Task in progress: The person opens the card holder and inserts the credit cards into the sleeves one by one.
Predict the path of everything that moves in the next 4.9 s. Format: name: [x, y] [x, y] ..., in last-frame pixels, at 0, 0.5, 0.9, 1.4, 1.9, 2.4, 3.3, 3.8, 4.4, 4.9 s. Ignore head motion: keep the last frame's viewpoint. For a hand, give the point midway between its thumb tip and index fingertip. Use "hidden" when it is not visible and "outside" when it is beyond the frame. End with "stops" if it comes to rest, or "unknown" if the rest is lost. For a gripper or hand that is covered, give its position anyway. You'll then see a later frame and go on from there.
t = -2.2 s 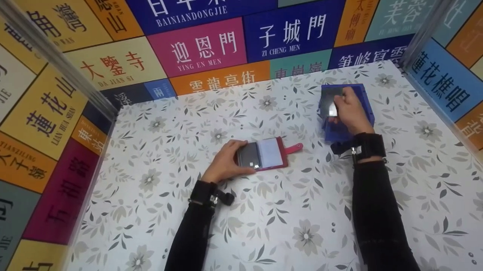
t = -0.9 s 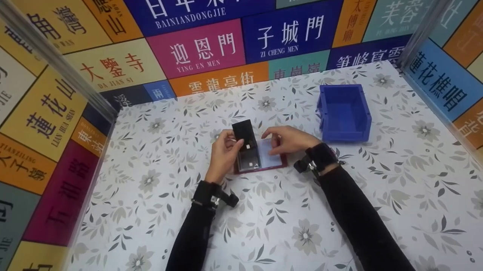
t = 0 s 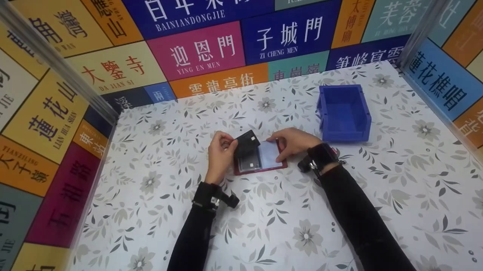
black credit card: [246, 142] [250, 150] [250, 151] [252, 152] [254, 153] [257, 153] [262, 153] [265, 153] [269, 153] [270, 153]
left hand: [241, 136] [251, 144] [250, 141] [253, 142] [255, 143] [257, 143] [264, 146] [270, 152] stops

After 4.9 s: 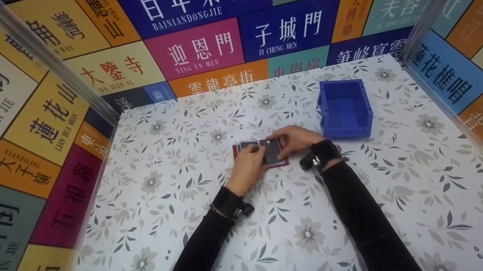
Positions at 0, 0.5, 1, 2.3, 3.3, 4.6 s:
red card holder: [264, 154] [263, 153] [262, 154] [259, 155] [261, 154] [273, 150]
left hand: [272, 153] [269, 156] [254, 154] [254, 151] [253, 152] [271, 148]
right hand: [278, 145] [278, 146] [278, 146] [258, 154] [287, 144] [288, 145]

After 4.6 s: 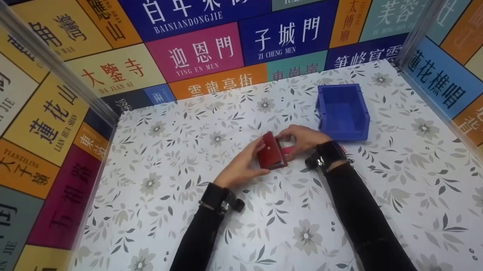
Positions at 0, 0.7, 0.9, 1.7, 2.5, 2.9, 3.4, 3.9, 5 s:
right hand: [286, 147] [288, 145] [288, 144] [297, 143] [286, 141] [278, 143] stops

